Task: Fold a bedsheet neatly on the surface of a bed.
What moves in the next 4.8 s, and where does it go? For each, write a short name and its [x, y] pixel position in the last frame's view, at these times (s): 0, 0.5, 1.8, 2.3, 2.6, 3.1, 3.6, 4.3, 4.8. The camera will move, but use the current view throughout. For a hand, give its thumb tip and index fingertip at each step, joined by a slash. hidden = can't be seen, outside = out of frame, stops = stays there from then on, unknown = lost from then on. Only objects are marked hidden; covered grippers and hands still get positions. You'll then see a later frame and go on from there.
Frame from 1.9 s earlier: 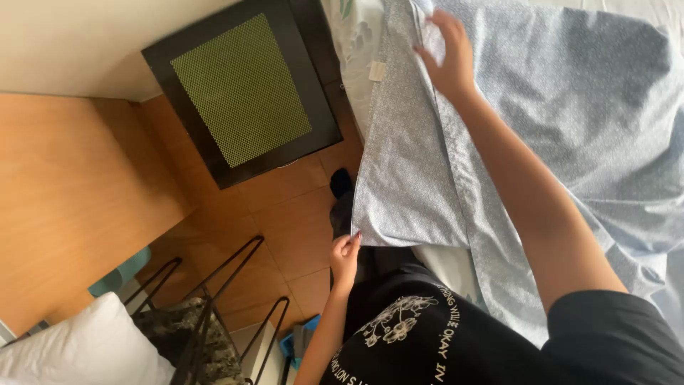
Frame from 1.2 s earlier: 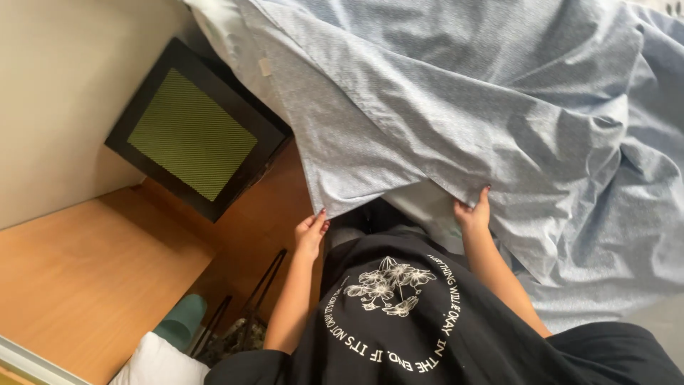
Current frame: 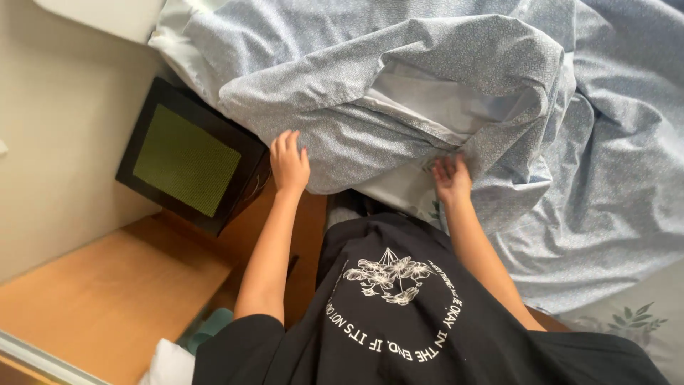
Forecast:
light blue patterned bedsheet: [470, 102] [481, 120] [482, 112] [461, 131] [468, 129] [502, 126] [497, 118] [509, 26] outside
left hand: [305, 149]/[297, 133] [309, 102]/[307, 75] [269, 87]/[271, 41] [336, 178]/[351, 186] [326, 176]/[338, 179] [308, 189]/[315, 190] [271, 199]/[281, 191] outside outside
right hand: [459, 155]/[453, 155] [488, 166]/[492, 175] [512, 205]/[520, 204] [455, 177]/[455, 174] [514, 139]/[512, 144] [574, 115]/[530, 108] [485, 146]/[472, 143] [595, 38]/[576, 35] [641, 41]/[633, 36]

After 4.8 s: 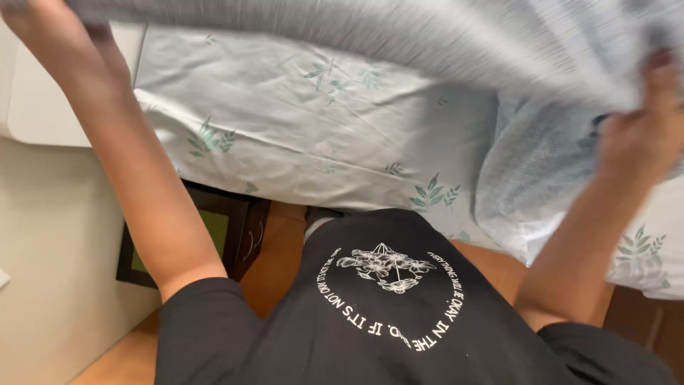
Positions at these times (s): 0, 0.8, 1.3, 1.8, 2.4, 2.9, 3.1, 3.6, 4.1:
light blue patterned bedsheet: [502, 59] [437, 135] [450, 130] [439, 123] [443, 122] [441, 95] [438, 95] [425, 102] [427, 93]
left hand: outside [233, 182]/[232, 188] [259, 101]/[228, 73] [238, 29]/[237, 24] outside [327, 48]/[311, 49] [303, 31]/[294, 35] [284, 34]/[275, 30] [285, 9]/[280, 12]
right hand: [588, 83]/[579, 72] [446, 231]/[437, 242] [466, 193]/[501, 190] [489, 94]/[512, 68] [557, 73]/[589, 52] [451, 134]/[469, 123] [448, 154]/[464, 147] [429, 147]/[435, 137] [406, 157]/[405, 155]

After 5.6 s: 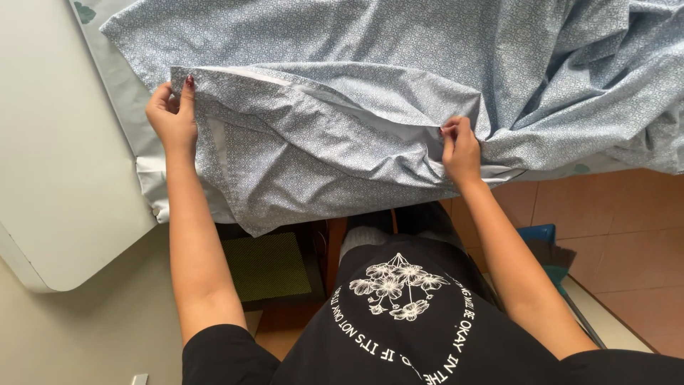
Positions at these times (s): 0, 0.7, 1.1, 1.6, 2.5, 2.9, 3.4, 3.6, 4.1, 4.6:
light blue patterned bedsheet: [417, 96] [427, 96] [451, 84] [426, 99] [367, 141] [362, 146] [365, 120] [357, 129] [342, 114] [349, 112]
left hand: [191, 80]/[191, 89] [163, 90]/[164, 90] [168, 145]/[176, 142] [129, 188]/[146, 188] [136, 297]/[142, 296] [121, 280]/[108, 271] [165, 315]/[157, 305] [176, 321]/[160, 303] [213, 295]/[212, 280] [184, 261]/[175, 257]
right hand: [444, 133]/[445, 128] [448, 144]/[449, 140] [531, 94]/[524, 95] [568, 41]/[572, 33] [514, 83]/[515, 77] [455, 52]/[452, 40] [462, 47]/[469, 45] [469, 53]/[465, 51] [485, 55]/[470, 51] [484, 41]/[473, 39]

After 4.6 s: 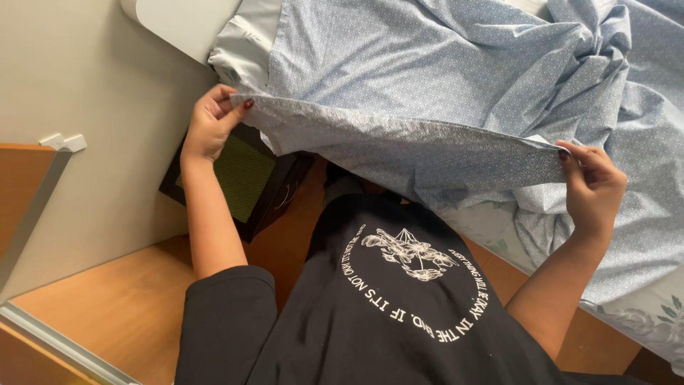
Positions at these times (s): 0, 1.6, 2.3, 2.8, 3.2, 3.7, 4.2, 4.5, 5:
light blue patterned bedsheet: [470, 118] [484, 140] [522, 133] [507, 134] [506, 142] [506, 151] [507, 154] [523, 128] [572, 87]
left hand: [249, 105]/[245, 97] [252, 63]/[247, 64] outside/[364, 6] [374, 15]/[369, 21] [372, 26]/[368, 30] [368, 43]/[360, 42] [371, 39]/[366, 40] [364, 11]/[360, 15] outside
right hand: [564, 157]/[560, 149] [603, 246]/[601, 245] [625, 113]/[629, 114] [602, 92]/[605, 91] [566, 108]/[572, 103] [564, 123]/[567, 116] [589, 126]/[588, 122] [618, 116]/[616, 112] outside

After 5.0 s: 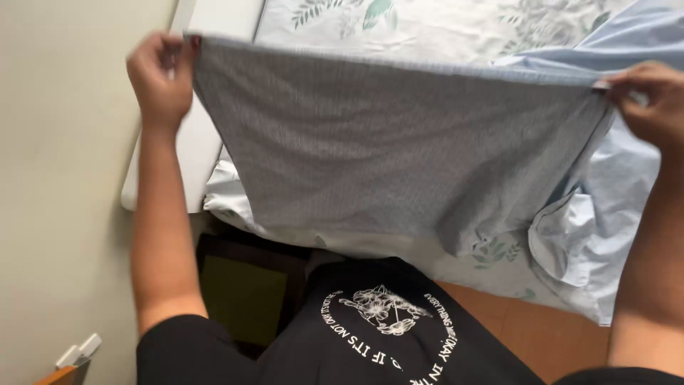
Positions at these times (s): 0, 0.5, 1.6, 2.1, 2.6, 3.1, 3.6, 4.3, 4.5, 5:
light blue patterned bedsheet: [449, 150] [589, 97] [436, 164] [426, 179] [430, 188] [431, 191] [428, 190] [419, 181] [416, 178] [414, 177]
left hand: [186, 39]/[182, 51] [115, 18]/[112, 38] [259, 222]/[250, 226] [253, 227]/[250, 231] [262, 238]/[263, 242] [320, 236]/[326, 243] [325, 230]/[327, 232] [360, 229]/[365, 228] [368, 226]/[370, 227] [340, 222]/[343, 220]
right hand: [612, 90]/[608, 89] outside [456, 246]/[457, 245] [470, 250]/[473, 241] [460, 264]/[458, 256] [460, 240]/[461, 245] [447, 238]/[448, 239] [444, 221]/[444, 215] [441, 224]/[440, 217] [456, 200]/[455, 196]

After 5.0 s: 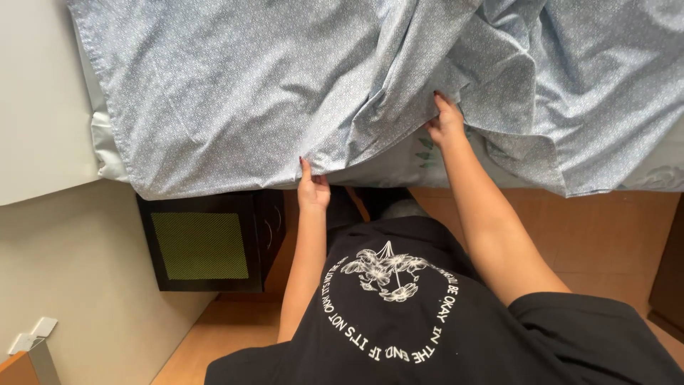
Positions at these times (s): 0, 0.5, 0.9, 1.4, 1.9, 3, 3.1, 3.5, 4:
light blue patterned bedsheet: [379, 80] [384, 86] [374, 84] [373, 80] [372, 78] [357, 82] [361, 80] stops
left hand: [302, 161]/[307, 156] [276, 165]/[286, 162] [286, 174]/[292, 170] [283, 176]/[291, 172] [274, 162]/[275, 160] [282, 162]/[286, 157] [278, 162]/[282, 158] [271, 160]/[283, 155] [238, 155]/[249, 147]
right hand: [437, 96]/[436, 89] [441, 132]/[445, 121] [403, 68]/[420, 59] [441, 70]/[433, 68] [468, 35]/[508, 14] [407, 81]/[385, 89] [394, 108]/[396, 112] [426, 120]/[430, 122] [427, 107]/[424, 110]

